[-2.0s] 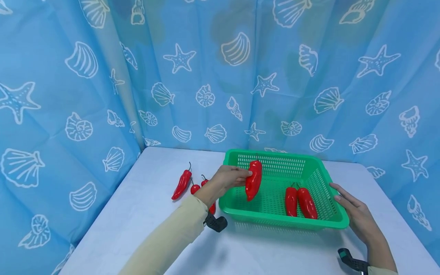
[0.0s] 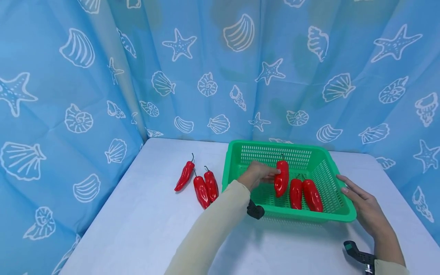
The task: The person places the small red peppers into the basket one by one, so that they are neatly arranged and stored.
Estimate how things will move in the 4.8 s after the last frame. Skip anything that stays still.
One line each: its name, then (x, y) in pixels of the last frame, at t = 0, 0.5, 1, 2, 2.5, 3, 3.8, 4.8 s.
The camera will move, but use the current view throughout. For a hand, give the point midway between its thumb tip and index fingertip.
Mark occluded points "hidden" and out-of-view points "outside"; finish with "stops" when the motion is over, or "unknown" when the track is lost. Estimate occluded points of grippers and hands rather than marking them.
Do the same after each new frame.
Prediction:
small red pepper: (281, 178) (284, 184) (283, 190) stops
left hand: (279, 171) (281, 176) (281, 180) (277, 181) (277, 180) (276, 181) (264, 176) (236, 169)

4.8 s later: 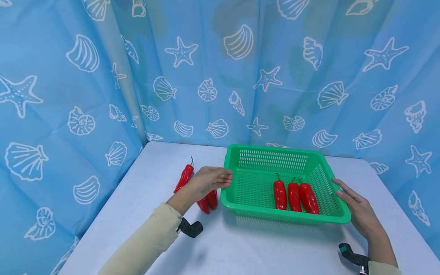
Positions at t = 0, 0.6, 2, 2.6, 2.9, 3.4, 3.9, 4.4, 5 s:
small red pepper: (185, 176) (185, 176) (185, 176) (185, 176) (187, 174) (188, 173) (197, 170) (206, 167) (218, 164)
left hand: (234, 171) (209, 172) (183, 170) (187, 176) (186, 175) (189, 172) (196, 169) (204, 165) (215, 163)

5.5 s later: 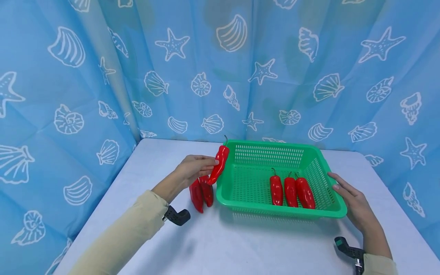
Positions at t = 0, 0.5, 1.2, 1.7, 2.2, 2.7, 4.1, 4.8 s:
small red pepper: (219, 164) (227, 165) (242, 163) (251, 163) (258, 171) (258, 175) (265, 186) (265, 186)
left hand: (220, 160) (227, 160) (243, 160) (251, 158) (255, 166) (257, 171) (258, 179) (261, 175)

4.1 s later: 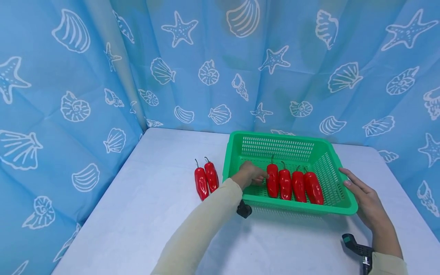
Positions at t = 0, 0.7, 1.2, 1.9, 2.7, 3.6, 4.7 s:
left hand: (266, 173) (268, 170) (263, 162) (252, 156) (221, 154) (198, 168) (206, 180)

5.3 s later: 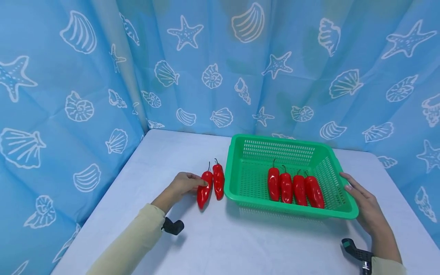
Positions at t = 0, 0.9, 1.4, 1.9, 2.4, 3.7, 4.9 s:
small red pepper: (204, 189) (208, 174) (219, 168) (231, 167) (241, 166) (259, 171) (262, 178)
left hand: (207, 180) (209, 165) (219, 160) (229, 158) (240, 157) (260, 163) (262, 171)

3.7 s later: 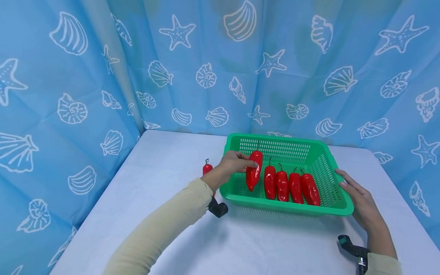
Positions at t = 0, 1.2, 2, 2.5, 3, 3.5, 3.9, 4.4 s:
small red pepper: (254, 170) (258, 177) (258, 182) (256, 183) (252, 183) stops
left hand: (255, 161) (257, 170) (257, 175) (259, 169) (258, 166) (255, 163) (242, 154) (221, 155)

